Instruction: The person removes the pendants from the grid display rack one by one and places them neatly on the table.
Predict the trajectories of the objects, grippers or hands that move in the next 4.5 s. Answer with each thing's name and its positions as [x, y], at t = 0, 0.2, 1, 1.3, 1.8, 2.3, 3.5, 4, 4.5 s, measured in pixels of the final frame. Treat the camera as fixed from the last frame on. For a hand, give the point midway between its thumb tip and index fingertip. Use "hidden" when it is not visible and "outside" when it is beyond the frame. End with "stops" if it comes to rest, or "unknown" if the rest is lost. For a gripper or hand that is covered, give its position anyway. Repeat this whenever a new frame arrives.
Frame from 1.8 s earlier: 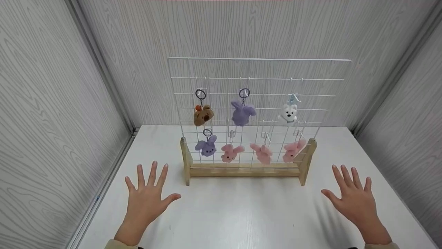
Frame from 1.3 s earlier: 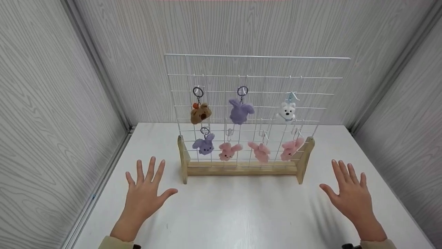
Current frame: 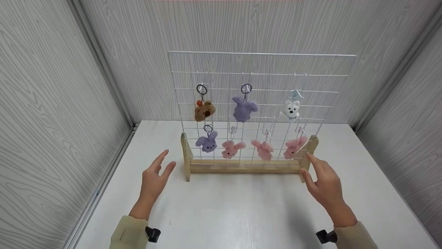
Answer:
left hand: [169, 153] [171, 150] [175, 139] [177, 136] [181, 132] stops
right hand: [300, 158] [290, 156] [256, 145] [246, 140] [233, 129] [224, 119] [205, 92] [201, 91] [200, 92]

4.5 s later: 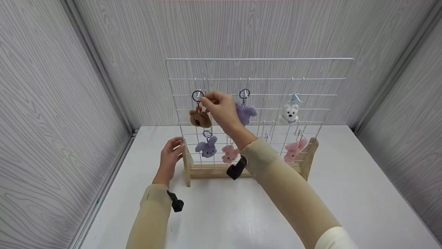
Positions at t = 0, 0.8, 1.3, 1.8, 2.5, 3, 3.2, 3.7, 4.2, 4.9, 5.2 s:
brown capybara plush keychain: [200, 118] [200, 129] [198, 158] [200, 176] [204, 199] [206, 213] [205, 221] [210, 215] stops
right hand: [198, 98] [199, 107] [199, 137] [200, 157] [202, 185] [203, 201] [204, 204] [211, 198] [213, 194] [216, 190] [218, 185]

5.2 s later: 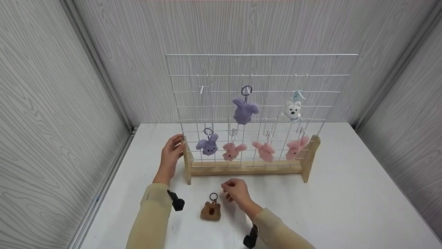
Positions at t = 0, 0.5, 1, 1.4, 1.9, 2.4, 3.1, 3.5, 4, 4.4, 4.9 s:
right hand: [219, 182] [225, 175] [236, 159] [242, 152] [249, 132] [253, 113] [253, 94] [252, 90] [249, 88] stops

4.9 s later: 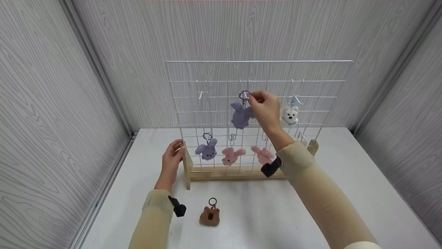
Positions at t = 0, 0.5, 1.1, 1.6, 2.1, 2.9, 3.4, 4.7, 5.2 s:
purple plush bunny keychain: [241, 117] [242, 118] [243, 120] [239, 124] [239, 131] [238, 150] [237, 160] [234, 195] [232, 207]
right hand: [246, 94] [245, 96] [247, 97] [243, 99] [243, 105] [240, 129] [239, 141] [235, 177] [232, 189]

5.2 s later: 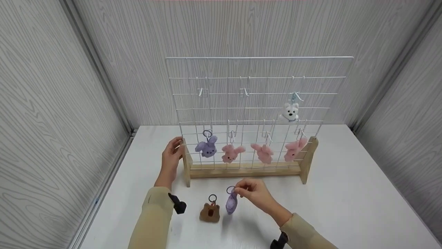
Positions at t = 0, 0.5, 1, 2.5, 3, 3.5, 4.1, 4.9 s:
purple plush bunny keychain: [231, 203] [229, 209] [236, 218] [237, 210] stops
right hand: [231, 186] [230, 193] [235, 198] [237, 188] [231, 189] [233, 192] [236, 191] [244, 180]

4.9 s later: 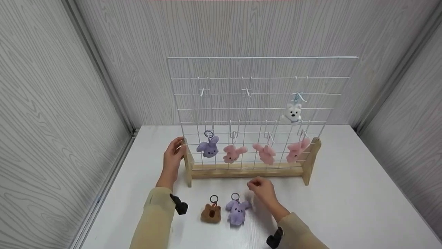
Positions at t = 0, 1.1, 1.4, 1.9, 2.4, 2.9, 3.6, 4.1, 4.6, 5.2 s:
right hand: [246, 181] [257, 167] [263, 164] [278, 151] [292, 136] [300, 113] [296, 97] [292, 97] stops

